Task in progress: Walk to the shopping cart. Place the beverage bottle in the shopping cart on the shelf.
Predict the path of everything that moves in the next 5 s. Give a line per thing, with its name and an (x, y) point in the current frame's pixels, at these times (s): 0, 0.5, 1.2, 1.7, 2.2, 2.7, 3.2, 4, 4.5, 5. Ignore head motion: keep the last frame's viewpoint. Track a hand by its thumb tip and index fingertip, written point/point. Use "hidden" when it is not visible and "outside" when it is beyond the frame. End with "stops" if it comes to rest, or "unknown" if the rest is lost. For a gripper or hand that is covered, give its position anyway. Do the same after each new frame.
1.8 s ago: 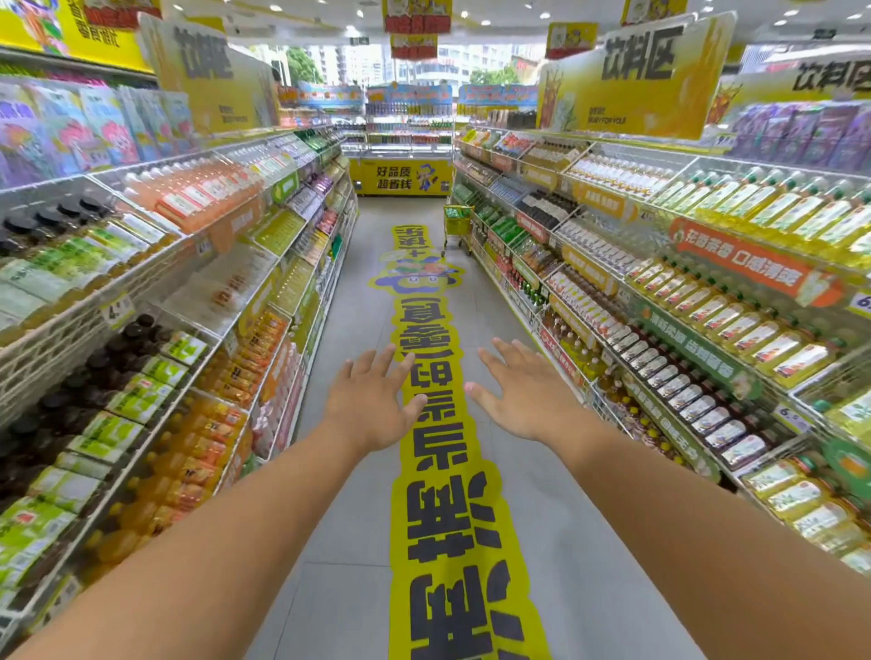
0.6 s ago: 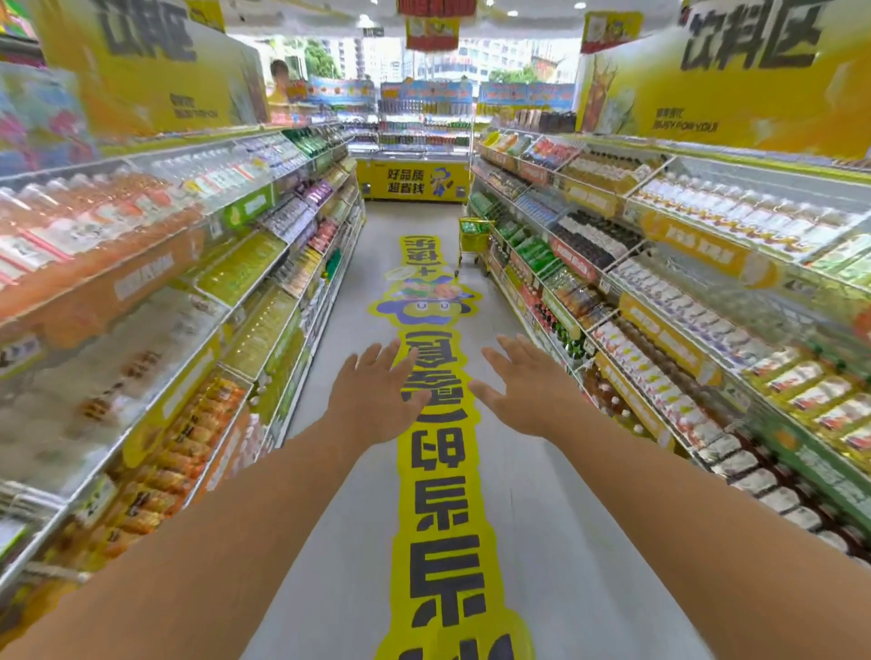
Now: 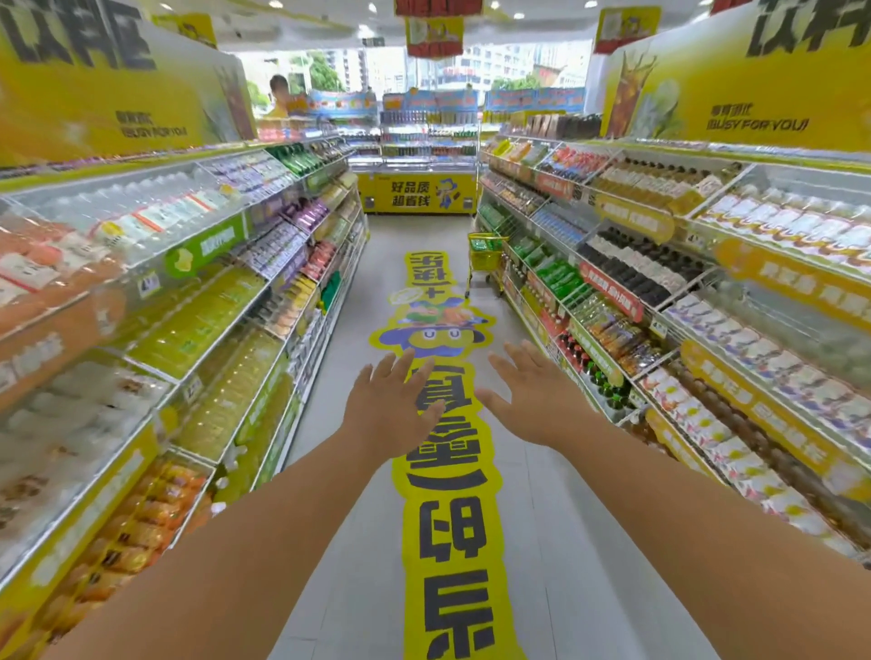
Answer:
left hand: (441, 399)/(427, 356) (431, 294)/(422, 273) (410, 248)/(405, 235) (419, 224)/(415, 215) (407, 205)/(405, 200) (408, 195)/(406, 190) (416, 186)/(415, 181) (428, 181)/(429, 177) (444, 179)/(446, 175) (459, 181)/(464, 180)
right hand: (479, 387)/(491, 349) (452, 289)/(462, 276) (426, 240)/(435, 233) (429, 220)/(435, 214) (415, 201)/(423, 200) (416, 194)/(422, 190) (422, 186)/(428, 183) (434, 182)/(441, 180) (449, 181)/(456, 180) (463, 181)/(471, 181)

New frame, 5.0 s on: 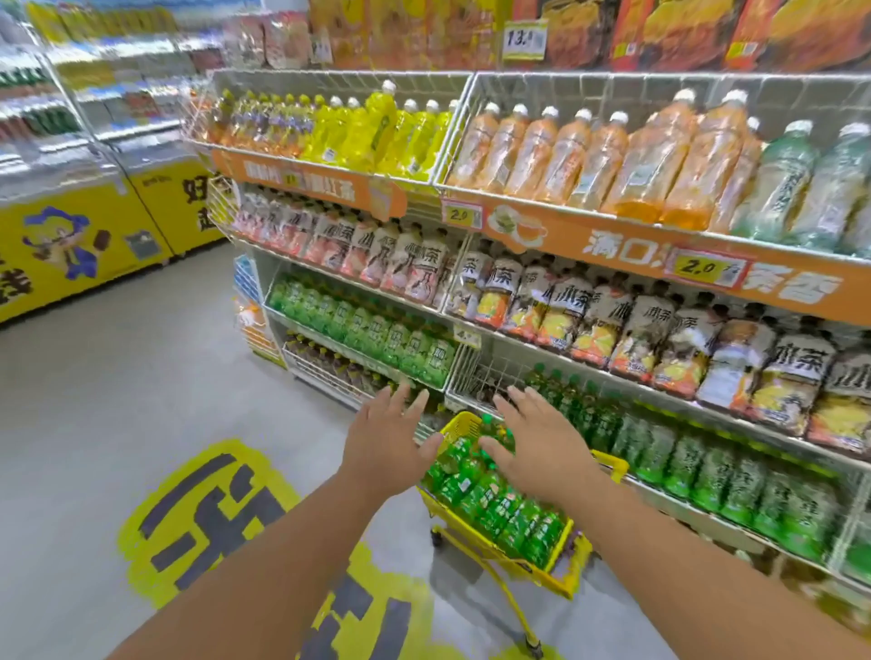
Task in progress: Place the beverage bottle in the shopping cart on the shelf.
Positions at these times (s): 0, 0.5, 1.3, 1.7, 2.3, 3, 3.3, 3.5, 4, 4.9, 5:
small green tea bottle: hidden hidden (481, 430) (481, 430) (481, 430) (483, 436) (486, 436) (485, 435) (484, 412) (491, 378) (494, 379)
small green tea bottle: hidden hidden (503, 442) (503, 442) (503, 442) (500, 445) (503, 446) (501, 446) (496, 424) (507, 389) (508, 390)
left hand: (439, 433)/(422, 387) (463, 353)/(457, 321) (464, 373)/(468, 350) (470, 410)/(473, 386) (484, 427)/(483, 401) (491, 441)/(483, 417) (491, 446)/(486, 427) (490, 445)/(487, 428) (490, 416)/(488, 399) (500, 374)/(489, 359) (502, 373)/(491, 359)
right hand: (482, 433)/(497, 389) (490, 361)/(511, 339) (480, 374)/(506, 364) (487, 415)/(513, 406) (499, 432)/(522, 421) (495, 447)/(523, 432) (496, 449)/(524, 441) (495, 448)/(522, 440) (496, 420)/(526, 411) (507, 375)/(535, 375) (509, 376)/(536, 376)

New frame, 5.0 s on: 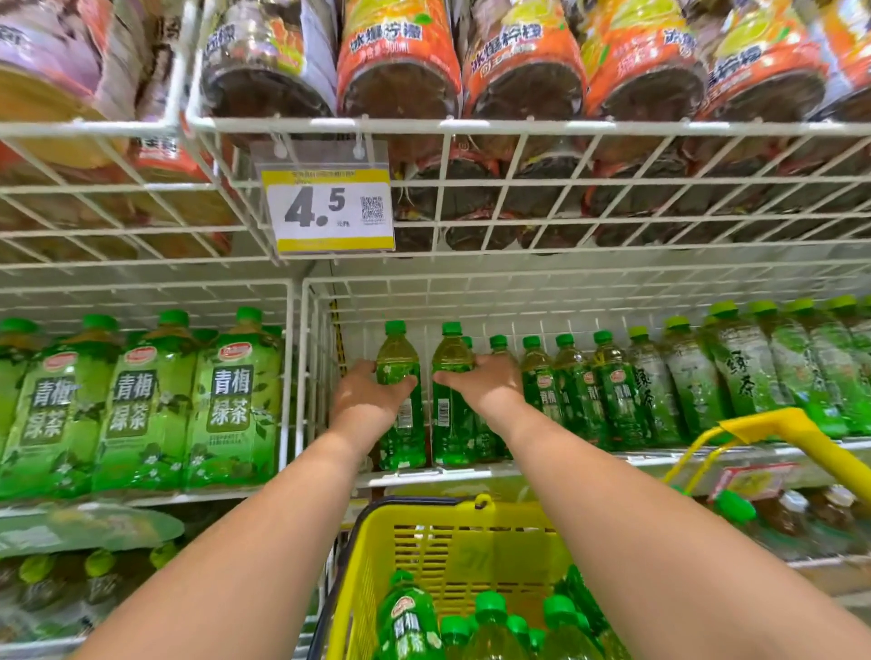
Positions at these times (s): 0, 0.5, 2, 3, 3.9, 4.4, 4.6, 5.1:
small green tea bottle: (453, 396) (433, 401) (426, 399) stops
small green tea bottle: (732, 517) (732, 517) hidden (691, 550) (464, 390) (366, 382) (365, 397) (359, 401)
small green tea bottle: (709, 542) (709, 542) hidden (707, 543) (585, 398) (453, 378) (448, 391) (455, 400)
left hand: (415, 371)/(370, 360) (412, 392)/(393, 388) (611, 523)/(571, 435) (674, 565)/(634, 480) (473, 354)/(409, 315) (379, 355)/(344, 325) (374, 375)/(352, 360) (366, 375)/(342, 352)
right hand: (432, 370)/(474, 355) (415, 385)/(453, 363) (623, 508)/(639, 423) (672, 557)/(714, 525) (548, 380)/(580, 328) (435, 348)/(473, 316) (430, 364)/(465, 333) (443, 368)/(481, 349)

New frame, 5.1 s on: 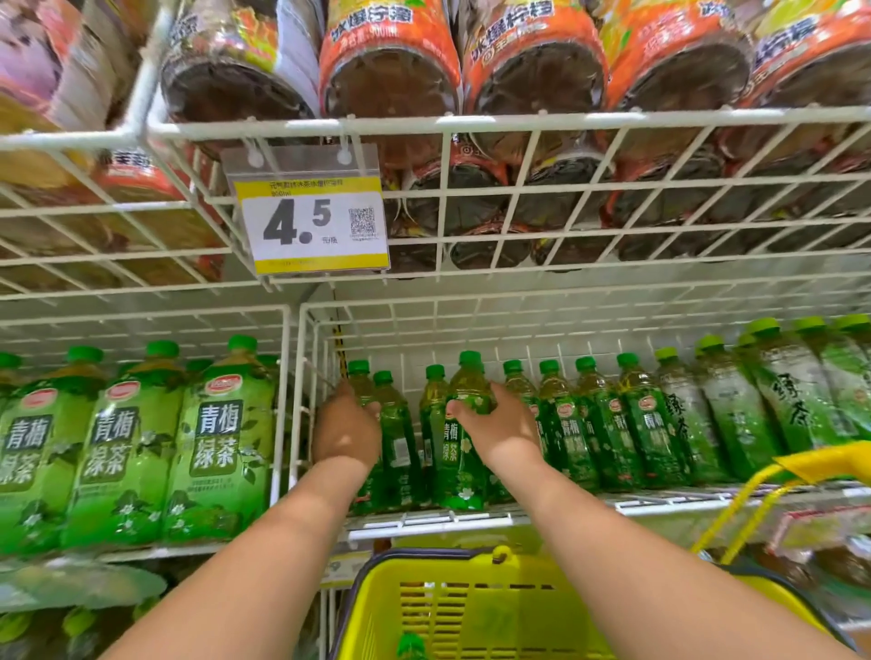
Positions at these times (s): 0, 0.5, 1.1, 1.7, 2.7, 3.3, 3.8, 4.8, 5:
small green tea bottle: (467, 433) (456, 433) (456, 431) (364, 433) (348, 434) stops
small green tea bottle: outside outside outside outside outside outside outside (387, 439) (395, 412)
small green tea bottle: outside outside outside outside outside outside outside (479, 434) (459, 405)
left hand: (370, 405)/(344, 380) (352, 429)/(347, 384) (373, 468)/(367, 413) (342, 524)/(323, 468) (384, 533)/(361, 462) outside/(419, 638) outside (413, 405)/(352, 373) (415, 379)/(360, 355)
right hand: (453, 397)/(494, 376) (441, 406)/(482, 377) (437, 405)/(479, 381) (336, 410)/(379, 388) (384, 444)/(422, 392) outside/(512, 638) outside (451, 394)/(488, 362) (427, 366)/(464, 345)

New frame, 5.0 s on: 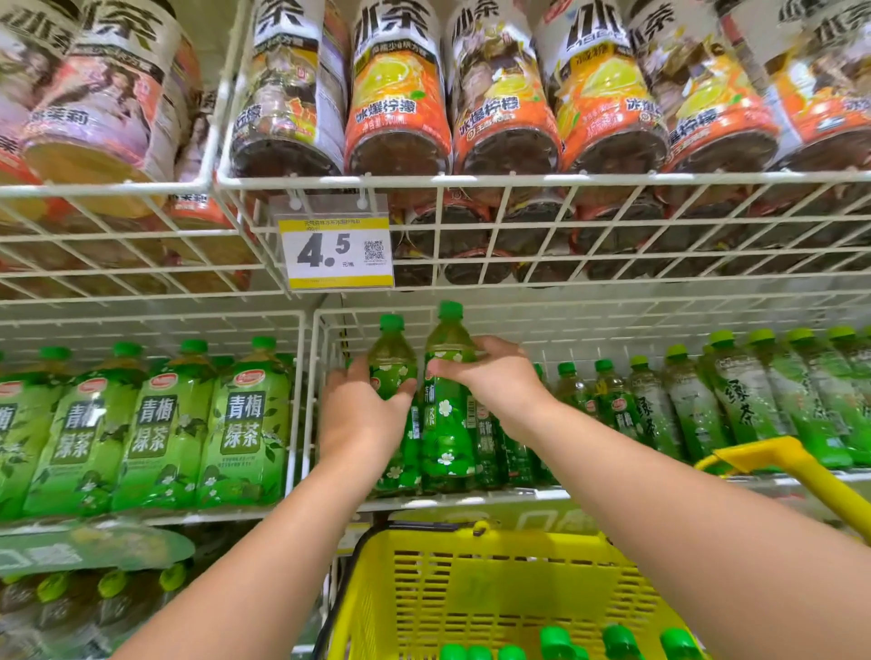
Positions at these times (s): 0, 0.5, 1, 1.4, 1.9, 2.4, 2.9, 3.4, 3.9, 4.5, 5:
small green tea bottle: (395, 404) (396, 423) (397, 425) (410, 423) stops
small green tea bottle: (449, 399) (436, 422) (437, 424) (443, 424) (454, 419) stops
small green tea bottle: outside outside outside outside outside outside outside outside (528, 489) (499, 410) (497, 421)
small green tea bottle: outside outside outside outside outside outside outside outside (637, 500) (545, 404) (534, 421)
left hand: (412, 376)/(365, 355) (410, 401)/(368, 385) (414, 414)/(370, 381) (425, 429)/(391, 377) (485, 502)/(452, 427) outside/(548, 548) outside/(521, 647) outside/(520, 648) (549, 464)/(472, 411) (515, 386)/(471, 372) (502, 397)/(471, 378)
right hand: (423, 365)/(455, 348) (413, 397)/(453, 376) (417, 401)/(460, 385) (426, 399)/(465, 376) (488, 505)/(512, 417) (580, 649)/(580, 520) outside/(613, 603) outside/(628, 599) (592, 472)/(601, 411) (522, 377)/(549, 359) (514, 398)/(541, 377)

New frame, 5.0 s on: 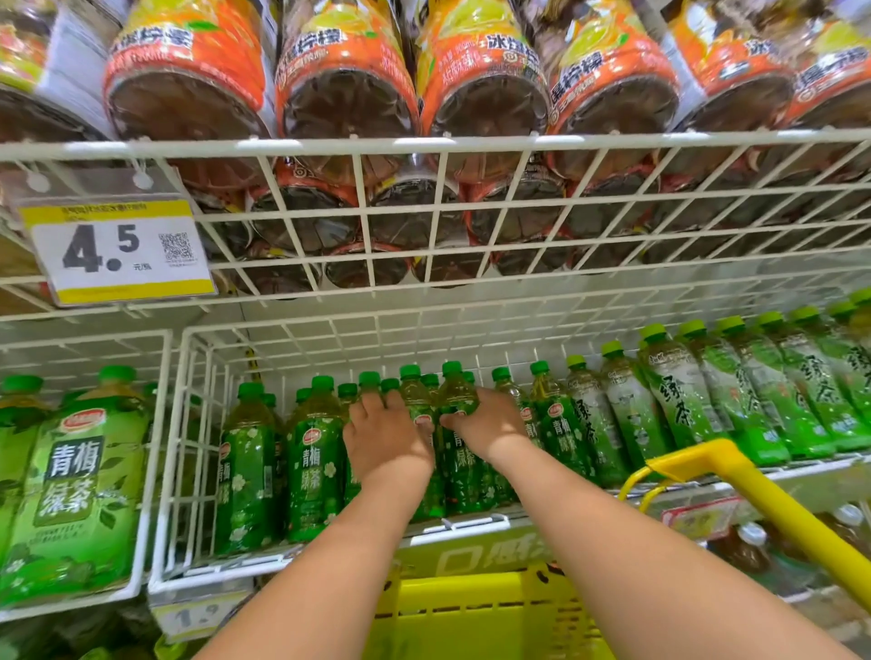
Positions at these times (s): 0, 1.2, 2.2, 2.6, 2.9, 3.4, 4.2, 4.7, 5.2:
small green tea bottle: hidden hidden hidden outside outside outside (552, 414) (542, 431) (537, 443)
small green tea bottle: outside outside outside outside outside outside (635, 415) (590, 429) (585, 440)
left hand: (425, 414)/(390, 394) (403, 513)/(375, 438) outside outside outside outside/(520, 614) (546, 391)/(480, 349) (530, 413)/(470, 384) (514, 432)/(489, 387)
right hand: (438, 414)/(472, 387) (444, 473)/(485, 406) outside outside outside outside (547, 388)/(572, 364) (550, 405)/(567, 389) (546, 416)/(568, 390)

